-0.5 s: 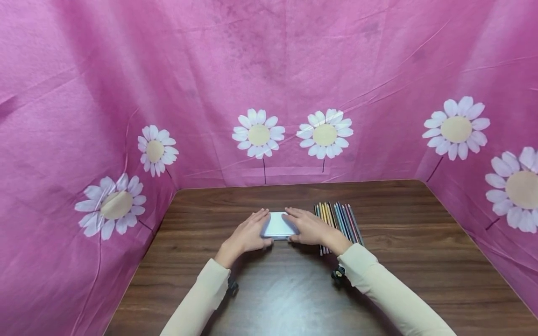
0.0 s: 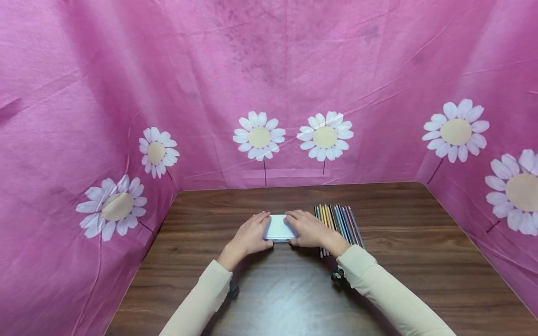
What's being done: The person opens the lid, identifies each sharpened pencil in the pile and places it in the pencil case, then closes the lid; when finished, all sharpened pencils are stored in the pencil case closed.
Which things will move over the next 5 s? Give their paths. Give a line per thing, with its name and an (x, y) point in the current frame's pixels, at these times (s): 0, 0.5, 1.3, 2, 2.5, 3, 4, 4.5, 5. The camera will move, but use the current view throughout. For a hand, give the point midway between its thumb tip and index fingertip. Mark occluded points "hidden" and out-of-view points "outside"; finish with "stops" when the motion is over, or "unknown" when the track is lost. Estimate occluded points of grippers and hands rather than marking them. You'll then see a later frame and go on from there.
left hand: (276, 231) (275, 234) (274, 232) (261, 230) stops
right hand: (292, 234) (294, 237) (291, 231) (300, 203) (310, 191) (310, 191) (323, 188) (352, 200) (363, 223)

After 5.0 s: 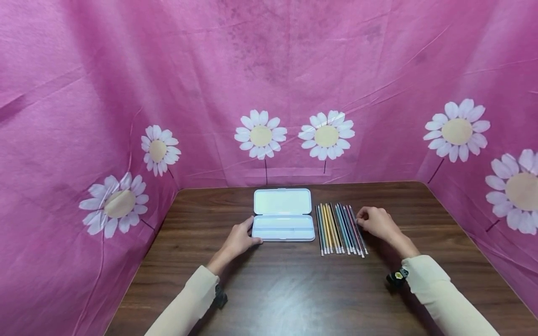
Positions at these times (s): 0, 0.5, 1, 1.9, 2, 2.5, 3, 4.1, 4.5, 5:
light blue sharpened pencil: (359, 230) (363, 231) (365, 231) (349, 218) (346, 217) (326, 210) (301, 213) (285, 222) (285, 225) (284, 227)
right hand: (364, 222) (367, 228) (368, 230) (355, 218) (352, 216) (328, 210) (305, 214) (288, 222) (289, 226) (289, 227)

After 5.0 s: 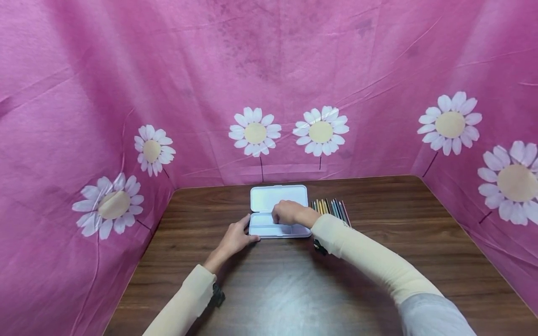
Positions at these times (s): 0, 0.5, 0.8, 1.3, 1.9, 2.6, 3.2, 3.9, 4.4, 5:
teal blue sharpened pencil: (346, 225) (346, 225) (346, 225) (346, 225) (346, 225) (346, 224) (347, 224) (345, 217) (334, 209) (314, 203)
right hand: (285, 224) (290, 216) (302, 208) (333, 201) (354, 214) (356, 220) (352, 219) (349, 214) (338, 206) (314, 202)

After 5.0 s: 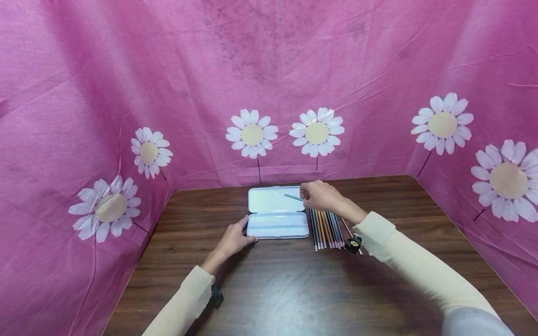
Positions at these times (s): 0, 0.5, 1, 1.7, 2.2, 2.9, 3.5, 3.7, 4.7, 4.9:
teal blue sharpened pencil: (311, 203) (293, 205) (281, 216) (279, 222) stops
right hand: (311, 202) (292, 207) (285, 215) (282, 222) (281, 224) (286, 215) (326, 202) (337, 206) (346, 216) (345, 216)

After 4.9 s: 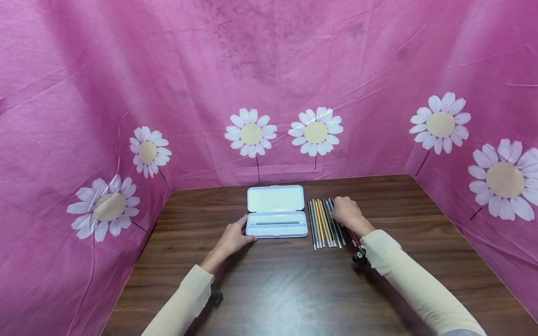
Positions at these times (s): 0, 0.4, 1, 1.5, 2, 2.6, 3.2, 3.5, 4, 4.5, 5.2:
green sharpened pencil: (337, 222) (339, 221) (335, 214) (323, 207) (304, 202) (285, 205) (277, 217) (277, 221) stops
right hand: (344, 216) (345, 216) (341, 211) (325, 205) (305, 203) (285, 205) (278, 216) (276, 220) (279, 221) (281, 217) (311, 198)

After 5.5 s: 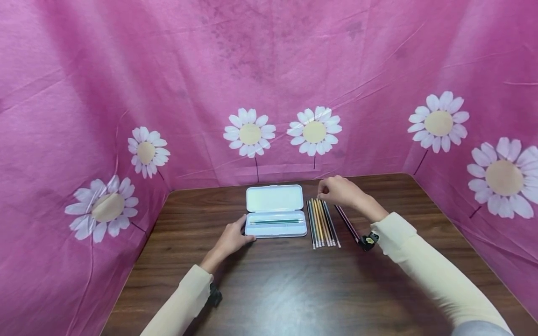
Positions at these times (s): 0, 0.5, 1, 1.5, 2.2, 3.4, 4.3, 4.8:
dark green sharpened pencil: (332, 223) (332, 223) (332, 223) (336, 225) (336, 225) (320, 208) (288, 206) (278, 211)
right hand: (326, 198) (340, 210) (339, 219) (343, 223) (344, 224) (321, 205) (289, 208) (279, 213)

